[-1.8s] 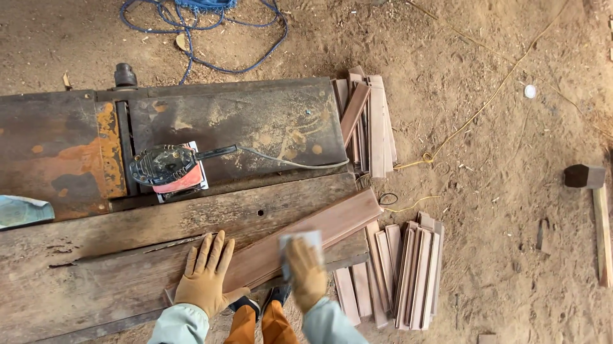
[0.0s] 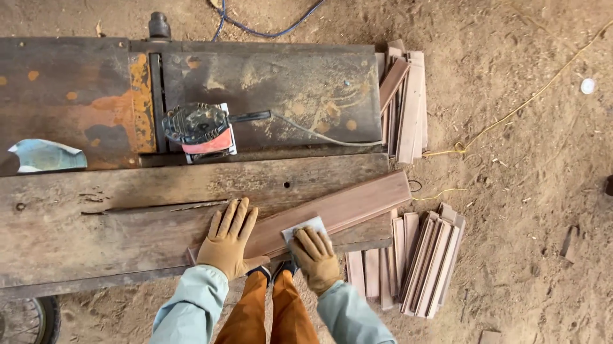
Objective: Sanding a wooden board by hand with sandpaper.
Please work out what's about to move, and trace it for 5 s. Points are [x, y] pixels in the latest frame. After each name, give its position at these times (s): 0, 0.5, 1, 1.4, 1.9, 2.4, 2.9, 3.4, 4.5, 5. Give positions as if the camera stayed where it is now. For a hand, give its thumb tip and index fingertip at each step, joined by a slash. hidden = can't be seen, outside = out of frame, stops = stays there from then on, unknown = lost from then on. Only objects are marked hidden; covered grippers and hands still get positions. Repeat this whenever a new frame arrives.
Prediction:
gray folded sandpaper: [305, 234] [320, 234] [350, 221] [346, 220] [288, 244] [346, 228] [415, 209] [371, 207] [397, 193] [396, 194]
long reddish-brown wooden board: [302, 223] [307, 223] [304, 222] [304, 225] [314, 217] [306, 226] [307, 219] [320, 210] stops
left hand: [269, 262]/[252, 209] [271, 262]/[257, 209] [270, 260]/[256, 208] [270, 259]/[257, 207] [254, 236]/[255, 210] [252, 237]/[254, 214] [258, 229]/[258, 203] [323, 229]/[316, 192] [324, 229]/[319, 193] [326, 228]/[321, 191]
right hand: [311, 241]/[295, 234] [321, 232]/[320, 228] [354, 216]/[348, 218] [339, 220]/[331, 220] [292, 254]/[278, 249] [337, 230]/[339, 228] [417, 219]/[419, 204] [361, 219]/[367, 200] [379, 200]/[376, 200] [390, 203]/[386, 197]

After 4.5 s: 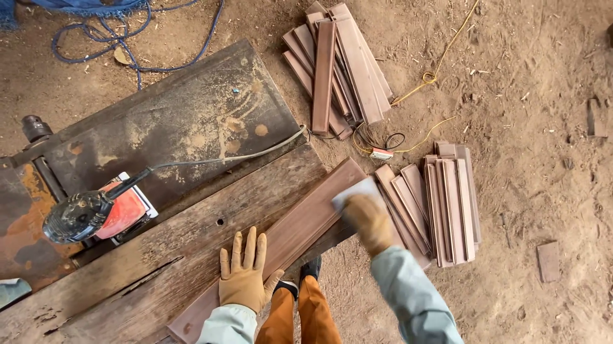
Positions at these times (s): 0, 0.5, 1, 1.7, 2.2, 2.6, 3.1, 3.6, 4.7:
gray folded sandpaper: [355, 196] [360, 194] [334, 216] [338, 216] [331, 235] [370, 205] [373, 188] [353, 181] [294, 243]
left hand: [281, 268]/[261, 232] [281, 266]/[262, 231] [282, 268]/[261, 231] [283, 266]/[264, 230] [244, 282]/[228, 251] [245, 281]/[229, 250] [258, 298]/[222, 253] stops
right hand: [338, 211]/[334, 213] [357, 206]/[350, 201] [337, 211]/[333, 211] [340, 228]/[326, 220] [321, 245]/[312, 246] [359, 220]/[351, 222] [348, 207]/[347, 209] [345, 202]/[327, 190] [304, 251]/[289, 235]

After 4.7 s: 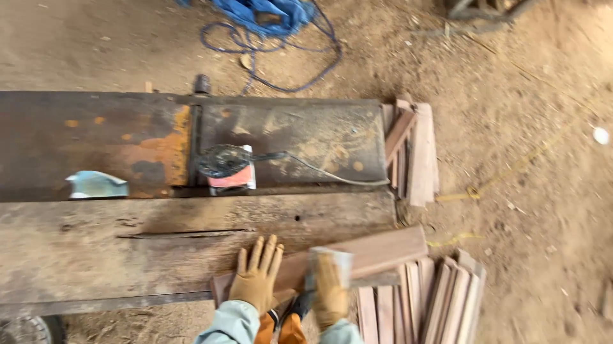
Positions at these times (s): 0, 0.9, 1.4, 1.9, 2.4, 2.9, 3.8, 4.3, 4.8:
gray folded sandpaper: [329, 265] [359, 253] [382, 245] [415, 232] [391, 251] [395, 246] [366, 254] [412, 245] [414, 235]
right hand: [335, 275]/[329, 256] [360, 254]/[359, 238] [384, 260]/[378, 235] [403, 242]/[401, 228] [392, 266]/[388, 234] [386, 268]/[370, 245] [368, 272]/[354, 259] [399, 259]/[394, 253] [396, 251]/[389, 246]

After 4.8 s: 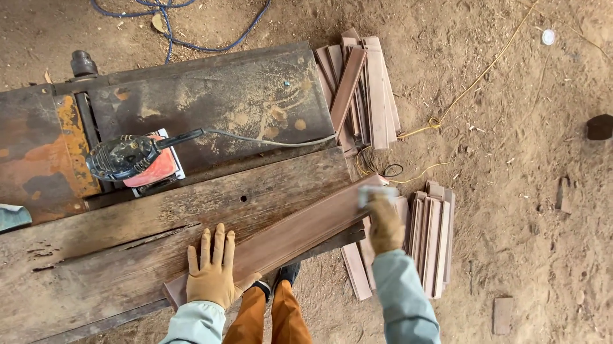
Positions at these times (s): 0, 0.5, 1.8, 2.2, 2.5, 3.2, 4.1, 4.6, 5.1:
gray folded sandpaper: [377, 196] [385, 189] [349, 201] [315, 235] [322, 225] [372, 206] [326, 225] [360, 214] [365, 221]
right hand: [361, 215]/[353, 212] [372, 200]/[361, 197] [343, 219]/[331, 207] [329, 234]/[324, 224] [317, 231]/[316, 222] [361, 223]/[352, 213] [334, 244]/[310, 228] [353, 238]/[332, 220] [351, 242]/[345, 220]

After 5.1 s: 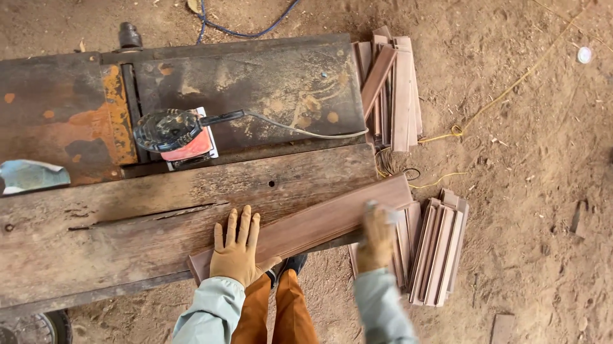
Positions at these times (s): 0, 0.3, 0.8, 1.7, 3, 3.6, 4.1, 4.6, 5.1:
gray folded sandpaper: [382, 214] [362, 210] [338, 206] [347, 219] [368, 209] [300, 235] [319, 239] [320, 240] [304, 230]
right hand: [366, 234]/[362, 212] [357, 231]/[341, 210] [344, 227]/[321, 210] [358, 236]/[334, 216] [364, 231]/[348, 209] [315, 245]/[300, 225] [326, 245]/[321, 224] [338, 245]/[318, 226] [313, 248]/[294, 229]

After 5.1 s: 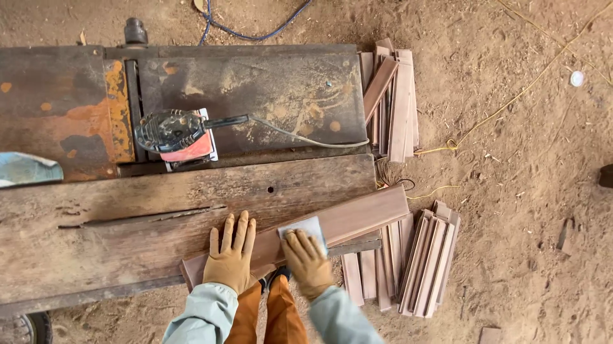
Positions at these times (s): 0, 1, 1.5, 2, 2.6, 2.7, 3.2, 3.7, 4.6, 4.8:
gray folded sandpaper: [302, 235] [303, 241] [306, 243] [298, 239] [296, 240] [341, 212] [314, 219] [322, 231] [305, 238] [381, 195]
right hand: [309, 253]/[292, 234] [329, 244]/[311, 229] [315, 254]/[305, 236] [308, 254]/[299, 233] [303, 257]/[289, 240] [345, 238]/[327, 220] [317, 240]/[300, 221] [330, 250]/[308, 233] [319, 251]/[297, 227] [371, 217]/[358, 199]

